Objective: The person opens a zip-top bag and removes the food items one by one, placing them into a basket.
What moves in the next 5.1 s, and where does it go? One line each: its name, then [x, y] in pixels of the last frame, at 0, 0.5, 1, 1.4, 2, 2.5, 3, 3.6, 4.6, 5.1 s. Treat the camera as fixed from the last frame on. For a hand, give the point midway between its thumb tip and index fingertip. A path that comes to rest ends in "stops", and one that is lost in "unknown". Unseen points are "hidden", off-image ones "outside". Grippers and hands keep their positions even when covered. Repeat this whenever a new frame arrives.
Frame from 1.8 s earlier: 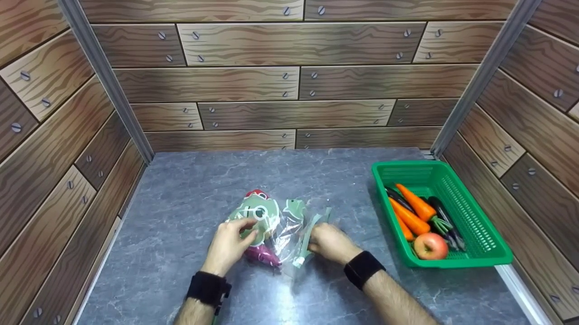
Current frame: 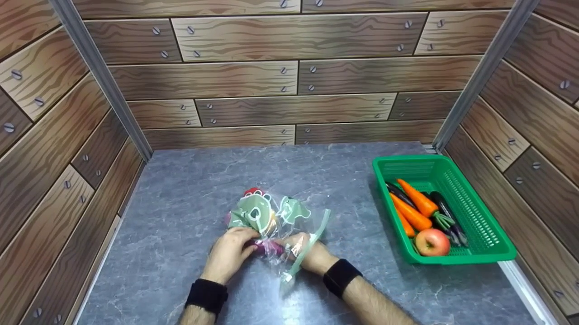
long purple eggplant: [265, 246] [268, 241] [274, 239] [285, 236] [311, 224] [337, 218] [363, 216] [396, 195] [415, 196] [412, 204]
left hand: [268, 242] [266, 240] [264, 240] [259, 239] [256, 239] stops

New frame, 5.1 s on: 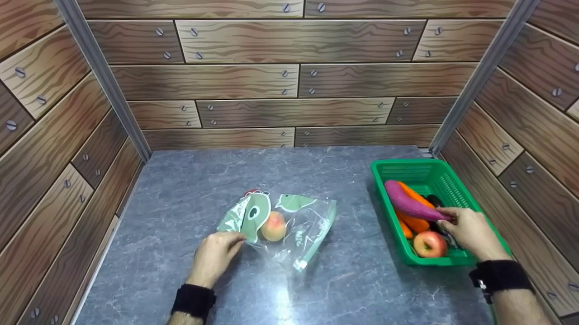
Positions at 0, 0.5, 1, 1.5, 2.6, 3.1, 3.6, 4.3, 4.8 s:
right hand: [440, 219] [429, 216] [398, 214] [360, 224] [317, 229] [304, 232] [290, 233] [281, 231] [293, 229]

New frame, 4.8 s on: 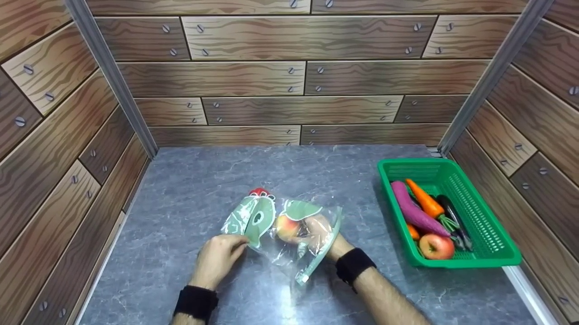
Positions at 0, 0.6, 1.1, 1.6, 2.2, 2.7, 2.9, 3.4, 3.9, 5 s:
yellow-pink peach: [288, 227] [304, 223] [314, 221] [327, 216] [356, 204] [393, 195] [413, 192] [445, 200] [453, 213] [453, 215]
right hand: [297, 228] [311, 226] [323, 225] [335, 220] [365, 208] [401, 198] [419, 196] [452, 201] [461, 213] [415, 198]

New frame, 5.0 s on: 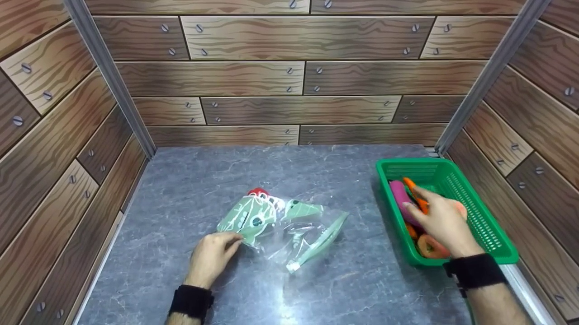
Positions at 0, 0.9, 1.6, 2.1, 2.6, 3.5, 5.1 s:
clear zip-top bag with green print: [280, 229] [285, 232] [284, 231] [289, 232] [299, 245] [298, 251] [304, 253]
red bell pepper: [258, 195] [258, 195] [258, 195] [256, 201] [260, 212] [262, 217] hidden
left hand: [252, 243] [248, 215] [244, 219] [252, 231] [263, 244] [263, 222] [289, 238]
right hand: [413, 198] [351, 242] [322, 235] [312, 235] [313, 251] [310, 249] [298, 248]

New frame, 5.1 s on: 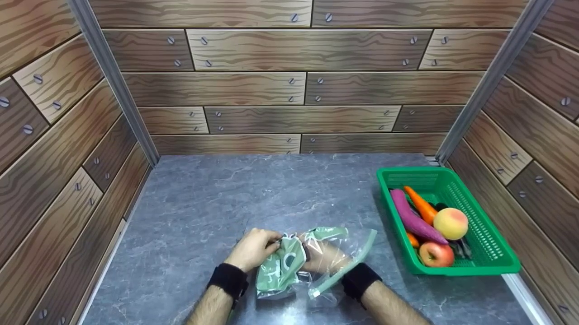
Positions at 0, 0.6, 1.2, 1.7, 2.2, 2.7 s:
clear zip-top bag with green print: [306, 261] [301, 258] [286, 243] [272, 237] [262, 235] hidden
red bell pepper: hidden [312, 247] [336, 231] [370, 210] [405, 195] hidden
left hand: [290, 246] [275, 231] [257, 221] [243, 216] [233, 217] unknown
right hand: [299, 257] [316, 245] [339, 233] [373, 211] [407, 196] unknown

